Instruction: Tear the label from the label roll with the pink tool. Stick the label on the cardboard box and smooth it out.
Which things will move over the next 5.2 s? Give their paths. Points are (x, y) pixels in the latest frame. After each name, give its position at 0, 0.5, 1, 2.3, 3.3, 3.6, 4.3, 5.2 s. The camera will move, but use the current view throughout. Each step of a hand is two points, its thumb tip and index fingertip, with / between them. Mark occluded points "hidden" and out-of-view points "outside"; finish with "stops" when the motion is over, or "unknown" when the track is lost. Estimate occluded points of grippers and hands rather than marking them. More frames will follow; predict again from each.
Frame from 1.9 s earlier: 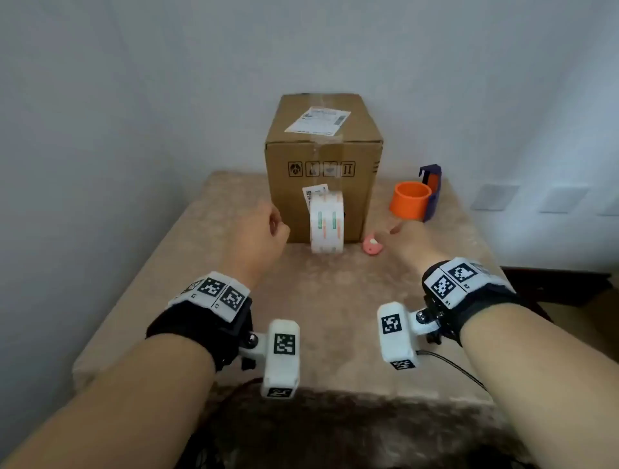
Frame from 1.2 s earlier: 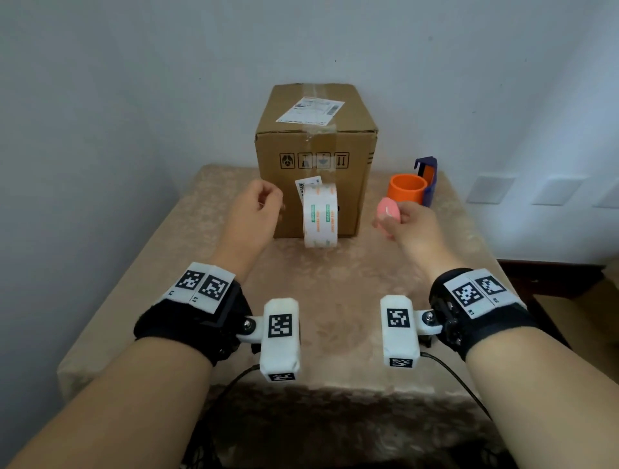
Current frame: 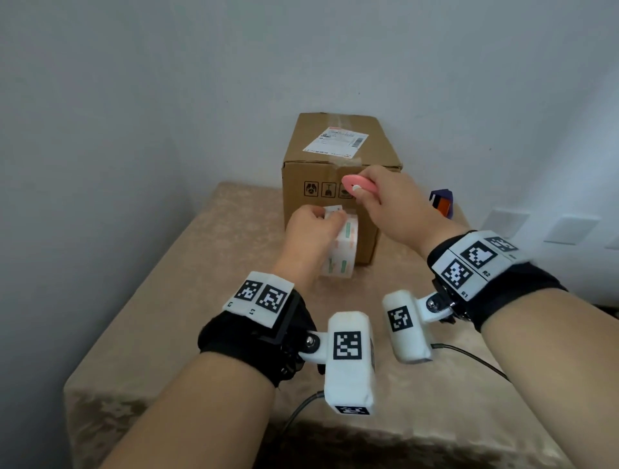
small pink cutter: (359, 185) (358, 191) (352, 208) (333, 211) (340, 213) (344, 214) (354, 217) (490, 277)
roll of clear printed tape: (341, 246) (341, 255) (340, 258) (338, 260) (337, 260) (335, 261) (330, 270) (450, 296)
left hand: (343, 206)/(335, 208) (334, 208)/(340, 216) (328, 215)/(334, 221) (326, 219)/(333, 227) (322, 219)/(330, 224) (322, 216)/(328, 221) (322, 221)/(327, 224) (445, 287)/(440, 283)
right hand: (354, 186)/(353, 181) (353, 190)/(357, 190) (344, 209)/(337, 206) (343, 213)/(337, 203) (350, 216)/(346, 211) (349, 214)/(347, 210) (352, 217)/(351, 213) (484, 279)/(496, 295)

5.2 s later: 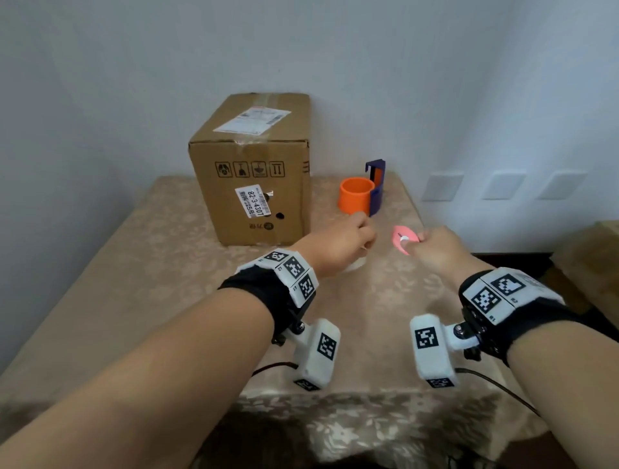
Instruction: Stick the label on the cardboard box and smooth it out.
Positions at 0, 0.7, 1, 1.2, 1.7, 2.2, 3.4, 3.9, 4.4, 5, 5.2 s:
small pink cutter: (404, 239) (397, 249) (393, 253) stops
roll of clear printed tape: (355, 261) (322, 259) (270, 242) stops
left hand: (365, 253)/(363, 250) (312, 260)/(330, 239) (225, 172)/(221, 131) (245, 165)/(246, 128) (246, 153)/(251, 137) (261, 156)/(250, 143) (273, 191)/(248, 148) (273, 185)/(246, 149) (245, 143)/(253, 135) (254, 190)/(235, 126) (236, 162)/(211, 123)
right hand: (406, 242)/(415, 255) (310, 191)/(308, 187) (259, 192)/(262, 207) (258, 184)/(259, 190) (260, 204)/(259, 210) (263, 202)/(279, 223) (289, 194)/(277, 138) (284, 181)/(275, 138) (249, 143)/(258, 139) (257, 185)/(268, 127) (268, 169)/(276, 122)

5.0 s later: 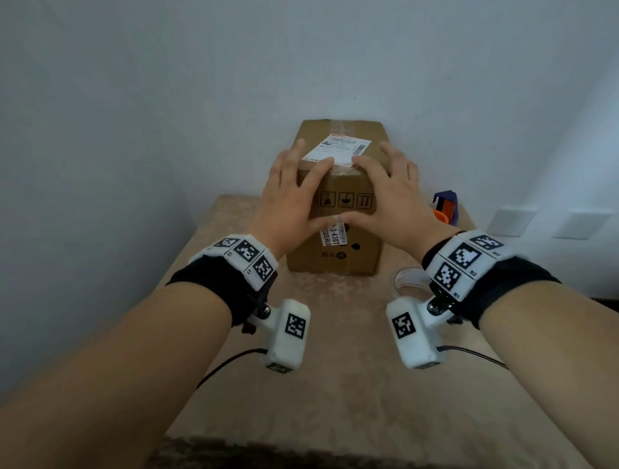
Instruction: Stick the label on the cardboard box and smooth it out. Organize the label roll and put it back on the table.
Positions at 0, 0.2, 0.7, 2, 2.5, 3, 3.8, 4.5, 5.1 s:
roll of clear printed tape: (412, 284) (412, 284) hidden (433, 299) (368, 281) (379, 288) (376, 289) (377, 296) (381, 298)
left hand: (334, 220)/(323, 155) (325, 192)/(301, 151) (224, 202)/(217, 168) (421, 301)/(428, 256) (371, 272)/(373, 242) (368, 264)/(372, 234) (364, 261)/(366, 239) (364, 270)/(369, 247) (369, 266)/(370, 257)
right hand: (341, 215)/(357, 157) (355, 200)/(367, 152) (287, 205)/(275, 169) (423, 286)/(422, 274) (378, 256)/(377, 253) (387, 248)/(382, 244) (378, 256)/(374, 255) (389, 258)/(385, 259) (392, 259)/(377, 250)

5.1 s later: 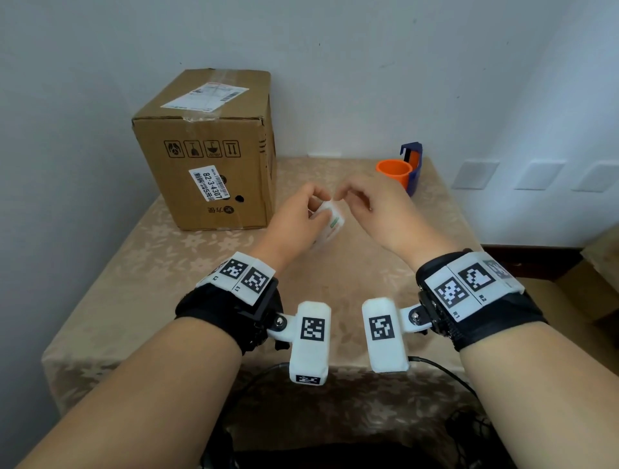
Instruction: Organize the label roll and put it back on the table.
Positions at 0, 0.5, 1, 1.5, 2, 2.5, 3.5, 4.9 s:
roll of clear printed tape: (329, 221) (326, 226) (327, 228) (332, 228) (319, 236) (319, 235) (316, 239) (323, 242)
left hand: (329, 207)/(331, 198) (328, 200)/(327, 196) (328, 206)/(330, 199) (333, 210)/(335, 201) (332, 205)/(334, 212) (330, 202)/(333, 212) (326, 206)/(330, 211) (330, 211)/(329, 214)
right hand: (350, 197)/(336, 190) (340, 202)/(337, 190) (342, 207)/(339, 210) (347, 204)/(352, 208) (349, 193)/(350, 192) (345, 194)/(344, 186) (328, 206)/(327, 195) (326, 204)/(321, 200)

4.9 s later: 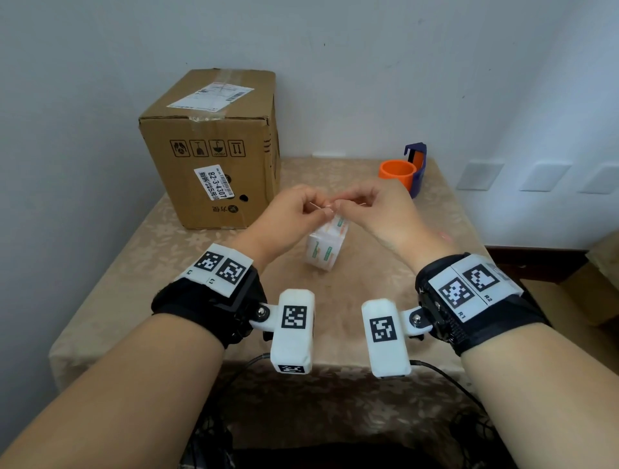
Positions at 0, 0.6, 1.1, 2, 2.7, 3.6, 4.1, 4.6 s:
small pink cutter: (443, 237) (443, 237) (443, 237) (443, 237) (443, 237) (443, 237) (437, 239) (365, 181)
roll of clear printed tape: (327, 242) (334, 232) (342, 234) (340, 190) (348, 165) (321, 177) (313, 175) (313, 175)
left hand: (334, 211)/(333, 214) (344, 221)/(343, 198) (355, 221)/(349, 199) (345, 157)/(358, 143) (343, 169)/(351, 131) (316, 182)/(325, 178) (348, 212)/(347, 202) (317, 192)/(321, 178)
right hand: (330, 204)/(325, 200) (344, 198)/(342, 197) (350, 209)/(348, 200) (356, 163)/(340, 138) (410, 149)/(393, 139) (400, 183)/(385, 183) (424, 249)/(430, 244) (358, 191)/(369, 188)

